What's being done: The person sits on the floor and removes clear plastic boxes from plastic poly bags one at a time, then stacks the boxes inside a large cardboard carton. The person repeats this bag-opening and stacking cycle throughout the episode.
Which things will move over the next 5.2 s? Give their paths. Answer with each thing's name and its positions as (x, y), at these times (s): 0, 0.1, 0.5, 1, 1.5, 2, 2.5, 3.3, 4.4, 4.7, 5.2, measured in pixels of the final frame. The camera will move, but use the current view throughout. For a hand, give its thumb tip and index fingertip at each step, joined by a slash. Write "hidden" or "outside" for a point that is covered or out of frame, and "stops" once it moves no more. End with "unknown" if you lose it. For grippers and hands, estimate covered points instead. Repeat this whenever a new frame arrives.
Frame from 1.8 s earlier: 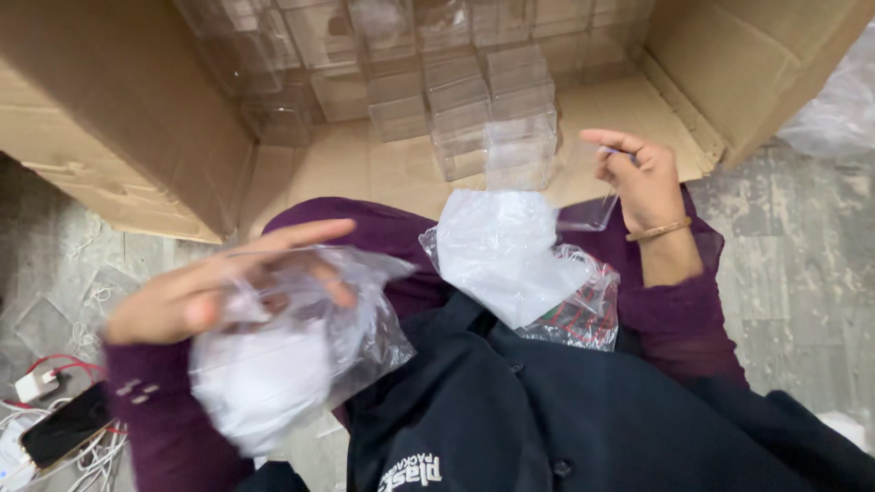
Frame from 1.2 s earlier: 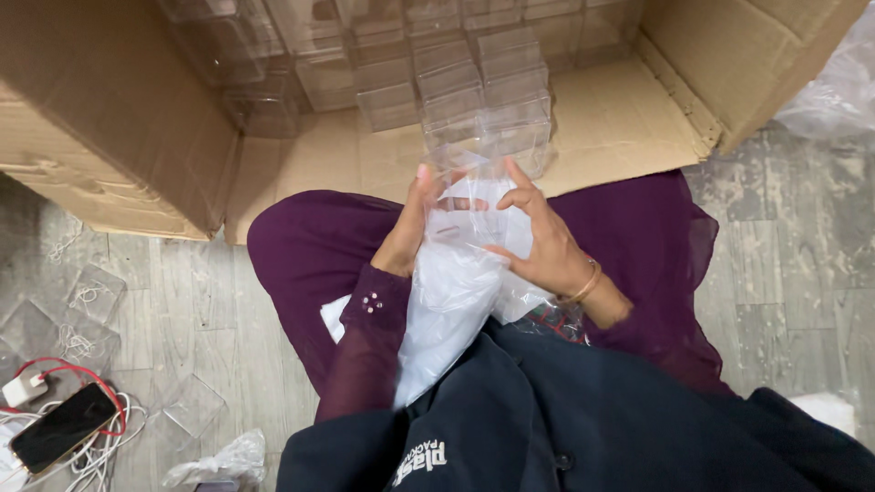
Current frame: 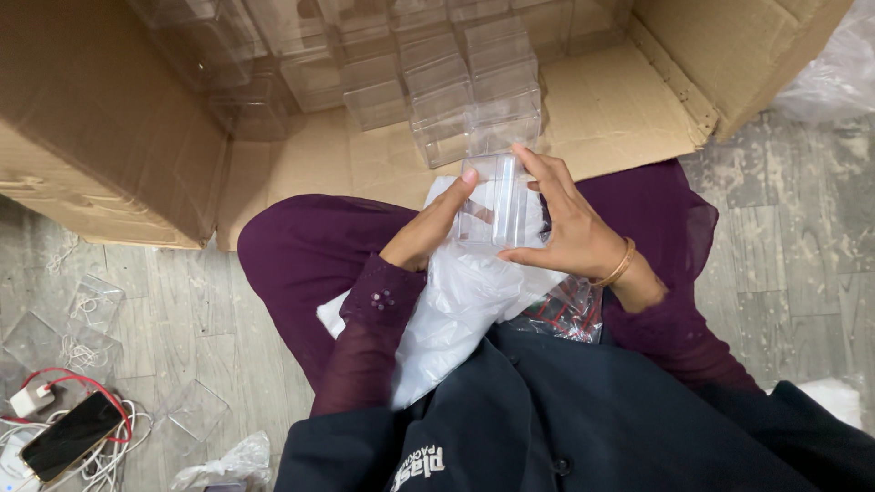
bundle of white poly bags: (451, 314) (452, 316) (455, 314) (457, 308) (452, 278) (464, 274) (476, 271) (516, 264) (506, 252) (493, 254) (509, 251)
clear plastic box with lid: (492, 202) (493, 204) (494, 203) (505, 193) (565, 148) (569, 130) (569, 130) (569, 130) (633, 209) (736, 201) hidden
clear poly bag: hidden hidden hidden hidden hidden hidden hidden (609, 210) (621, 221) (731, 194) hidden
left hand: (467, 174)/(492, 187) (468, 174)/(493, 188) (469, 171)/(493, 194) (479, 163)/(476, 159) (456, 150)/(473, 155) (483, 181)/(491, 174) (497, 176)/(502, 181) (530, 164)/(522, 146) (533, 147)/(528, 142) (504, 161)/(508, 154) (531, 155)/(538, 150)
right hand: (503, 261)/(517, 145) (503, 262)/(518, 146) (506, 262)/(519, 148) (512, 245)/(538, 137) (543, 168)/(590, 110) (512, 193)/(511, 187) (525, 176)/(523, 172) (617, 117)/(592, 90) (668, 174)/(634, 179) (802, 202)/(781, 189) (605, 169)/(617, 138)

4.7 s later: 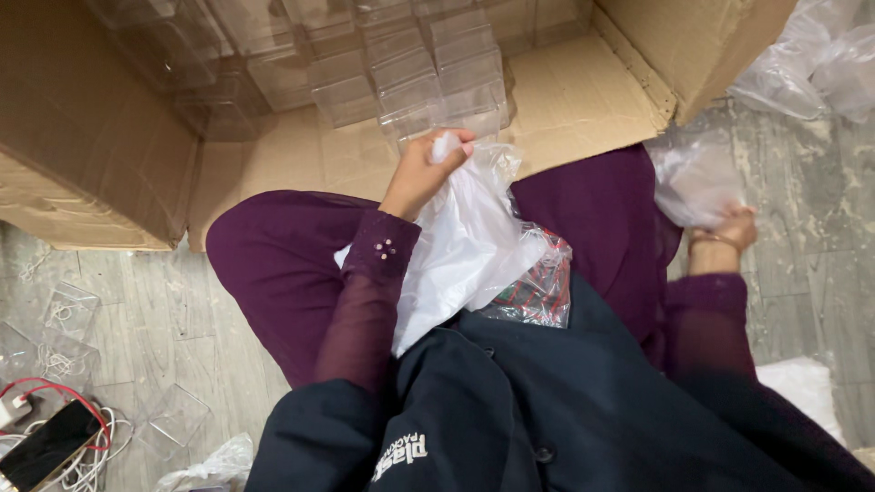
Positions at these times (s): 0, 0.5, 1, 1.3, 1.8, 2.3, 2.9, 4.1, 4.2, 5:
bundle of white poly bags: (458, 243) (471, 239) (465, 240) (455, 234) (425, 234) (464, 228) (454, 231) (313, 190) (306, 199) (388, 224)
clear poly bag: hidden hidden hidden hidden (473, 172) (479, 167) (480, 190) (734, 111) stops
left hand: (464, 149)/(468, 143) (488, 143)/(495, 138) (476, 139)/(480, 149) (457, 127)/(457, 144) (425, 130)/(418, 139) (437, 126)/(440, 114) (462, 106)/(461, 97) (237, 100)/(227, 86) (225, 104)/(219, 90) (345, 134)/(354, 127)
right hand: (760, 183)/(742, 171) (561, 154)/(572, 123) (507, 142)/(502, 139) (495, 140)/(489, 129) (561, 112)/(549, 119) (519, 109)/(513, 99) (492, 147)/(466, 156) (745, 129)/(764, 109) (756, 123)/(777, 105) (700, 70)/(742, 33)

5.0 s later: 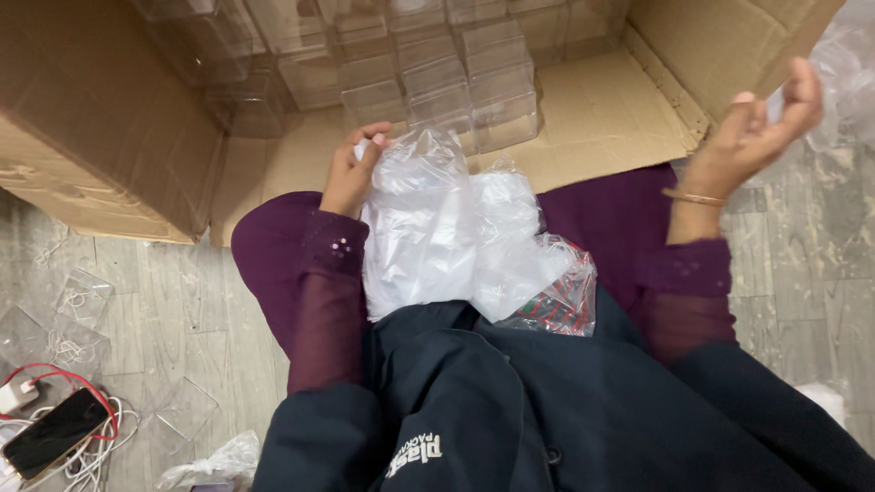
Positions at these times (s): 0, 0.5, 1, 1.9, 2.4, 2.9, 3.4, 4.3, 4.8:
bundle of white poly bags: (417, 230) (434, 223) (446, 235) (450, 227) (495, 245) (500, 271) (518, 250) (503, 234) (491, 236)
clear poly bag: hidden hidden hidden (487, 143) (568, 164) (577, 214) (783, 154) hidden hidden
left hand: (381, 139)/(389, 132) (406, 128)/(430, 124) (433, 150)/(426, 147) (452, 119)/(444, 106) (514, 143)/(524, 129) (544, 157)/(534, 158) (557, 160)/(556, 139) (527, 140)/(531, 134) (508, 135)/(507, 146)
right hand: (745, 95)/(792, 62) (429, 151)/(427, 129) (455, 146)/(457, 144) (527, 96)/(519, 96) (608, 138)/(604, 123) (615, 159)/(603, 156) (851, 163)/(820, 121) (539, 152)/(540, 143) (528, 137)/(524, 137)

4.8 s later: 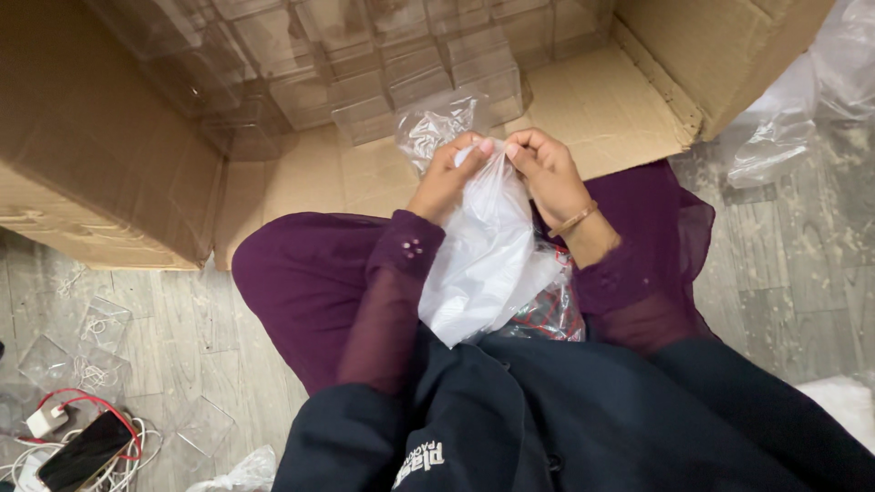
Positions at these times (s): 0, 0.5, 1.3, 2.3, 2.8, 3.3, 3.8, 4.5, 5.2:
bundle of white poly bags: (479, 249) (431, 243) (481, 251) (489, 251) (490, 247) (488, 241) (473, 243) (442, 217) (510, 252)
clear poly bag: hidden (447, 184) (502, 189) (751, 152) hidden hidden hidden hidden hidden
clear poly bag: hidden hidden hidden hidden hidden hidden hidden (441, 141) (571, 199)
left hand: (488, 147)/(489, 158) (404, 169)/(397, 170) (461, 151)/(464, 143) (499, 150)/(500, 141) (498, 150)/(500, 154) (496, 141)/(483, 158) (470, 138)/(476, 147) (398, 120)/(389, 112) (521, 156)/(530, 151)
right hand: (509, 148)/(505, 148) (476, 141)/(467, 141) (539, 129)/(534, 125) (828, 154)/(789, 118) (853, 51)/(843, 56) (515, 158)/(517, 152) (496, 152)/(494, 145) (472, 92)/(463, 88) (619, 166)/(609, 151)

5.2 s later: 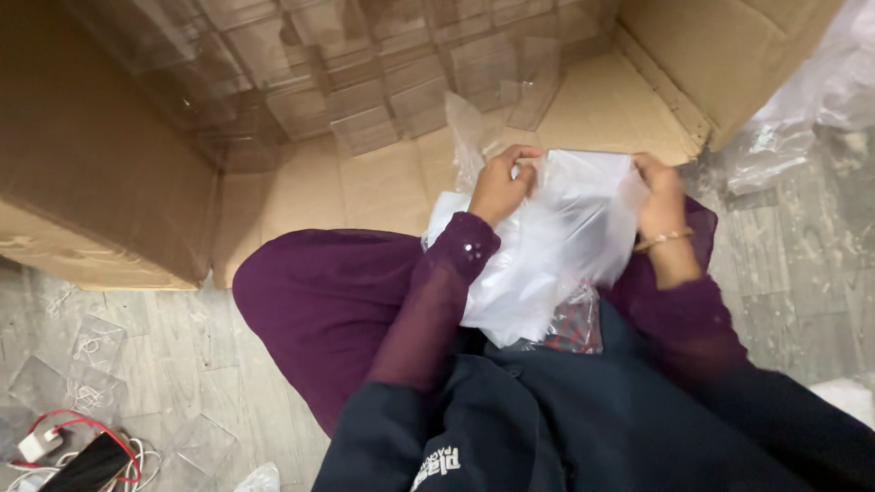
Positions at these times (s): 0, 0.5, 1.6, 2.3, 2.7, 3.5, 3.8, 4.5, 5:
bundle of white poly bags: (520, 267) (510, 282) (519, 250) (516, 251) (507, 240) (525, 266) (530, 281) (540, 263) (535, 258)
clear poly bag: (581, 212) (590, 251) hidden hidden hidden hidden hidden hidden hidden
clear poly bag: hidden hidden hidden hidden (547, 166) (578, 193) (597, 213) (773, 182) (780, 167)
left hand: (530, 169)/(539, 164) (579, 150)/(574, 151) (532, 152)/(538, 151) (533, 145)/(521, 152) (509, 127)/(501, 141) (554, 169)/(559, 161) (561, 176)/(571, 163) (571, 162)/(575, 176) (565, 167)/(562, 168)
right hand: (630, 179)/(620, 164) (610, 208)/(566, 214) (811, 107)/(817, 95) (551, 149)/(547, 150) (614, 107)/(609, 114) (651, 176)/(640, 165) (660, 174)/(624, 182) (753, 218)/(770, 203) (579, 179)/(581, 174)

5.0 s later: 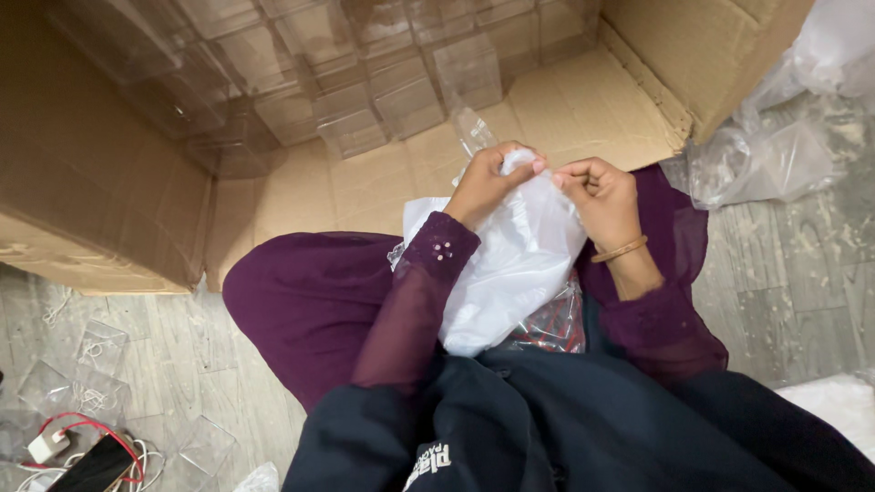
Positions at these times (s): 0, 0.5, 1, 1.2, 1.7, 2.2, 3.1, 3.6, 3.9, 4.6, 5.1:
bundle of white poly bags: (513, 257) (494, 252) (463, 243) (470, 218) (479, 227) (519, 262) (404, 283) (279, 270) (292, 243) (309, 239) (345, 213)
clear poly bag: hidden hidden (505, 168) (481, 113) (528, 135) (613, 219) (742, 218) (790, 150) stops
stack of clear plastic boxes: (403, 98) (403, 98) (403, 98) (403, 98) (403, 98) (403, 98) (403, 98) (403, 98) (403, 98) (424, 106) (441, 105)
left hand: (539, 165)/(537, 167) (501, 148)/(502, 169) (446, 126)/(446, 142) (440, 91)/(432, 95) (473, 113)/(473, 90) (549, 166)/(565, 165) (412, 209)/(417, 204) (331, 155)/(297, 105) (321, 128)/(309, 97) (370, 133)/(361, 99) (419, 113)/(392, 78)
right hand: (554, 177)/(557, 172) (547, 152)/(535, 152) (570, 104)/(566, 127) (511, 50)/(496, 43) (570, 108)/(551, 80) (637, 185)/(641, 170) (812, 236)/(793, 227) (712, 151)/(765, 127) (510, 161)/(512, 142) (506, 163)/(504, 150) (506, 164)/(503, 151)

